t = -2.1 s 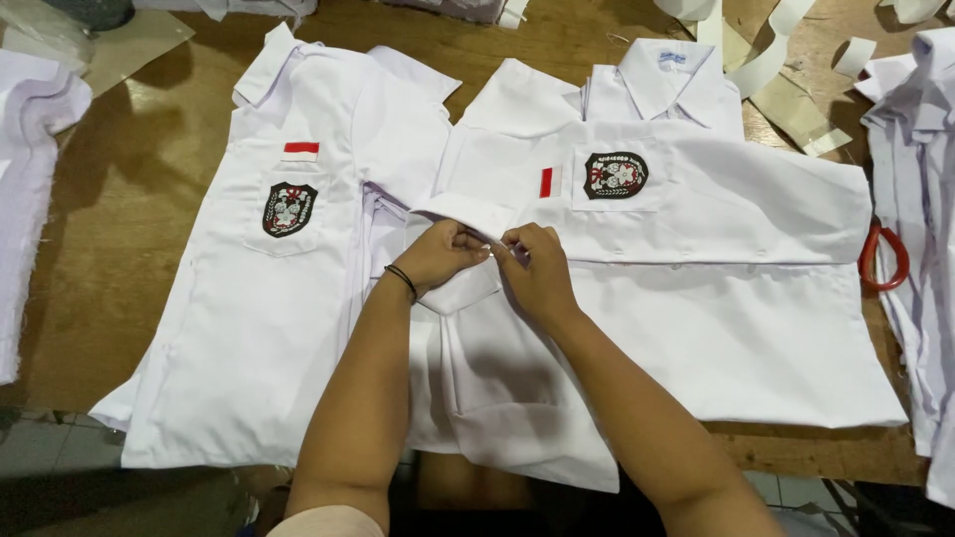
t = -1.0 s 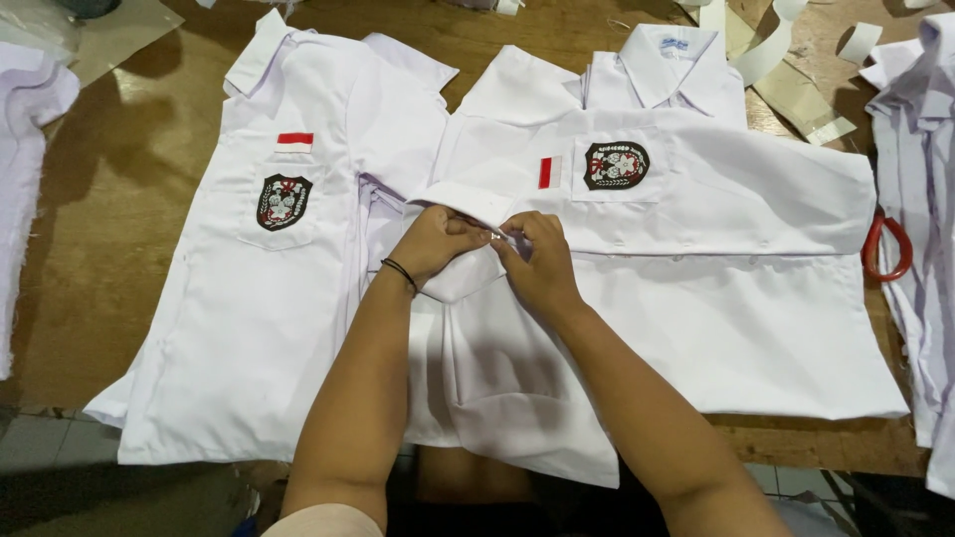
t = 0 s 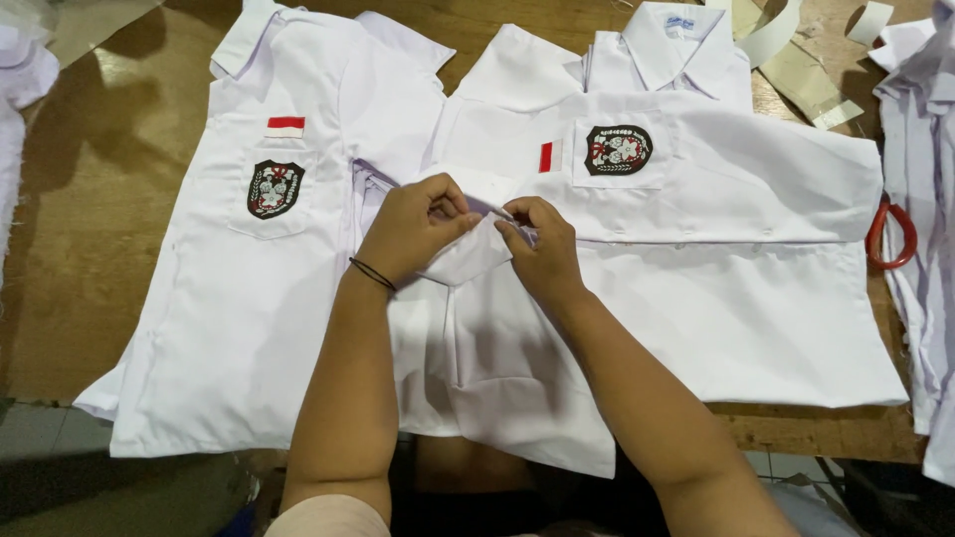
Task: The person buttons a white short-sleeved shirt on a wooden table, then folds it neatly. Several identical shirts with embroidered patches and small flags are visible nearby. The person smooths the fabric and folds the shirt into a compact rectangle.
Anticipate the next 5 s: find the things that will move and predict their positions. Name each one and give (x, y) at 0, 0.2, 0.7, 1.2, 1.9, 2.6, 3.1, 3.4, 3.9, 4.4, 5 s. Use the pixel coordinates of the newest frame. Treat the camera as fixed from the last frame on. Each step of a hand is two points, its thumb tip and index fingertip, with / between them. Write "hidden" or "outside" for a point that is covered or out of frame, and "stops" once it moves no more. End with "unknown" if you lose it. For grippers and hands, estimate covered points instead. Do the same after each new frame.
left hand: (477, 223)/(468, 214) (496, 230)/(498, 198) (490, 227)/(501, 190) (482, 233)/(514, 205) (495, 214)/(490, 208) (498, 213)/(490, 215) (499, 211)/(489, 208) (501, 209)/(493, 213) (500, 209)/(491, 210) (492, 203)/(486, 205) (494, 204)/(489, 207)

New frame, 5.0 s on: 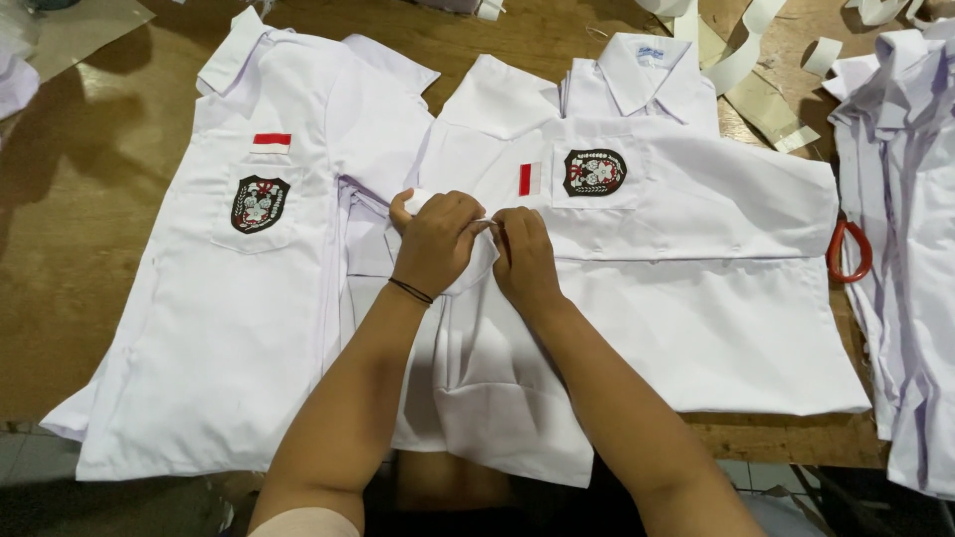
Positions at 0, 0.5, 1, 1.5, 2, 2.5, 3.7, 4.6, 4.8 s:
left hand: (484, 218)/(479, 221) (489, 227)/(496, 220) (486, 228)/(490, 227) (482, 229)/(486, 225) (429, 237)/(446, 241) (414, 224)/(438, 236) (527, 254)/(525, 251) stops
right hand: (496, 226)/(496, 226) (494, 234)/(497, 230) (495, 235)/(504, 232) (493, 237)/(502, 225) (490, 264)/(484, 255) (537, 271)/(533, 256) (549, 255)/(548, 254) (532, 266)/(538, 271) (534, 266)/(538, 270)

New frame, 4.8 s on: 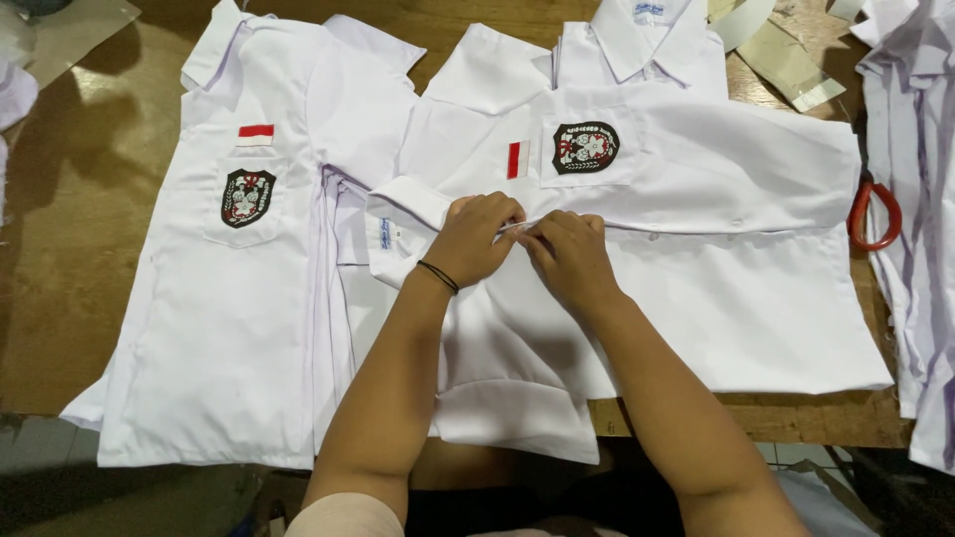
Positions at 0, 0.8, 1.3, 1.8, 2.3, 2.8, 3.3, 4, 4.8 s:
right hand: (525, 237)/(530, 242) (526, 237)/(530, 239) (525, 235)/(533, 237) (520, 236)/(526, 221) (524, 235)/(528, 231) stops

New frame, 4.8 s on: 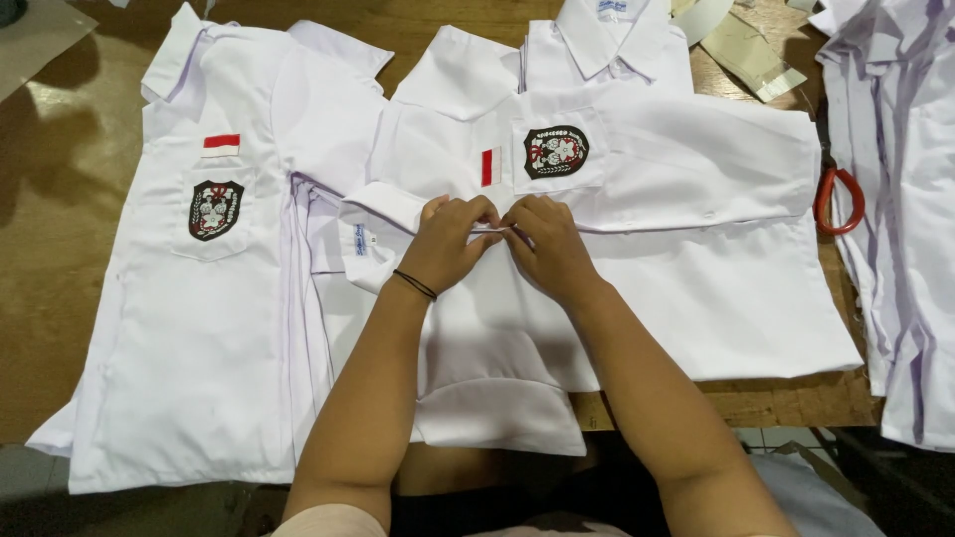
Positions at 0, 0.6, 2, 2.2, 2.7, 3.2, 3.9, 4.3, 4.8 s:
white short-sleeved shirt with patch and flag: (561, 233) (564, 234) (539, 225) stops
left hand: (499, 239)/(496, 226) (494, 241)/(495, 229) (540, 219)/(534, 213) (544, 224)/(536, 220) (547, 220)/(540, 220) (546, 228)/(543, 221) stops
right hand: (506, 228)/(506, 230) (522, 243)/(520, 232) (545, 240)/(549, 233) (546, 235)/(552, 231) (545, 235)/(552, 228) (548, 233)/(554, 230) (546, 227)/(552, 226) (548, 225)/(559, 234) (551, 224)/(564, 239)

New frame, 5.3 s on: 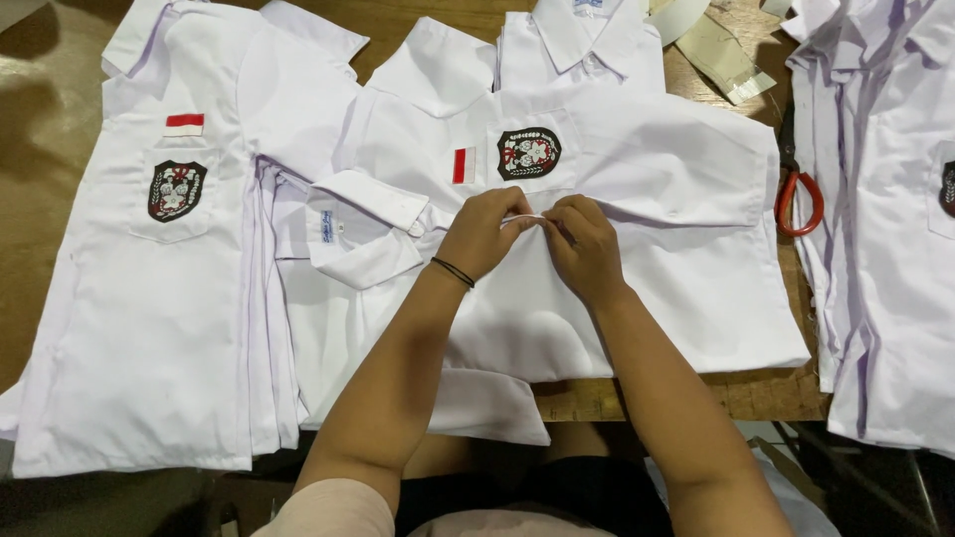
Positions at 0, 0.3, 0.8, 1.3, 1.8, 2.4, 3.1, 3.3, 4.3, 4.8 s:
left hand: (535, 220)/(531, 214) (537, 222)/(534, 220) (533, 224)/(531, 221) (536, 229)/(539, 217) (576, 211)/(593, 193) (581, 207)/(574, 204) (593, 216)/(589, 209) stops
right hand: (540, 214)/(547, 223) (542, 215)/(550, 224) (540, 217)/(547, 225) (603, 240)/(613, 220) (590, 240)/(599, 232) (585, 235)/(596, 233) (588, 232)/(593, 231) (589, 230)/(595, 231) (589, 227)/(601, 213) (590, 225)/(604, 215)

